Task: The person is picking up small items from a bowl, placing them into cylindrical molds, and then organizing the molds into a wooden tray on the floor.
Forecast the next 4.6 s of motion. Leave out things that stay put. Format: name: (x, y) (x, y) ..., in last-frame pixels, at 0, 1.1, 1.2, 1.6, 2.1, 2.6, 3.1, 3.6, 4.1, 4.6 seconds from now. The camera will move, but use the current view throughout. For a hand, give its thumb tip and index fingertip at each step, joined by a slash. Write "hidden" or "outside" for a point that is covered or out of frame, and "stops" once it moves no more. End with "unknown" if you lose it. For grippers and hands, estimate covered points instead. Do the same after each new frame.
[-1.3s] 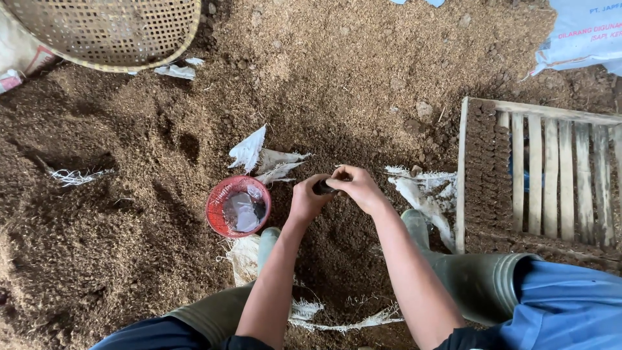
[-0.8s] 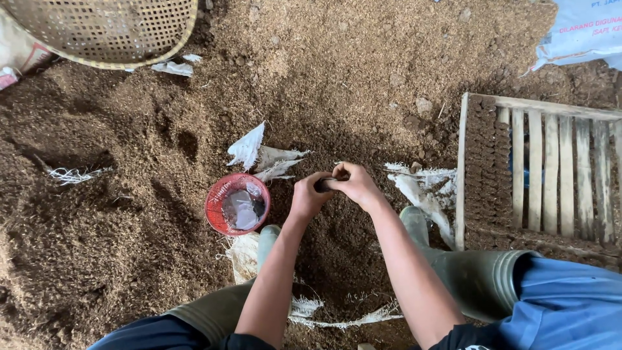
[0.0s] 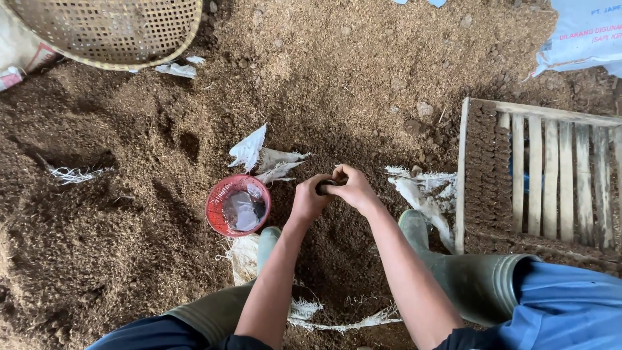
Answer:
left hand: (337, 190)/(332, 177) (328, 191)/(322, 177) (327, 191)/(319, 176) (328, 188)/(319, 172) (336, 196)/(332, 181) (342, 199)/(340, 183) (343, 200)/(340, 183) (343, 199)/(340, 182) (334, 188)/(329, 174) (341, 197)/(337, 180)
right hand: (324, 187)/(334, 181) (326, 208)/(328, 203) (317, 234)/(322, 222) (324, 251)/(327, 251) (371, 144)/(367, 160) (360, 137)/(354, 157) (359, 137)/(354, 159) (355, 138)/(351, 154) (330, 177)/(351, 180) (352, 137)/(352, 159)

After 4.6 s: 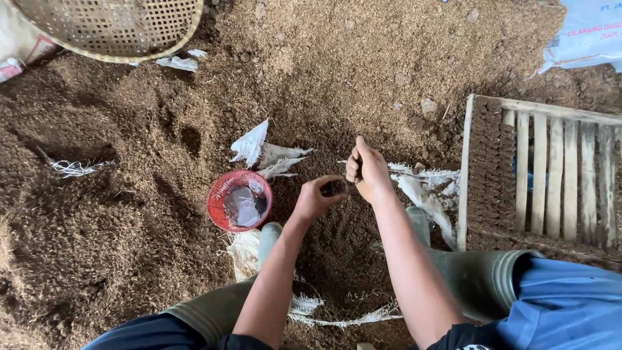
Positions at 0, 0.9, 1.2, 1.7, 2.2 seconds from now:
right hand: (358, 136)/(358, 158) (332, 174)/(357, 179) (353, 141)/(360, 163) (363, 136)/(363, 163) (342, 145)/(344, 162)

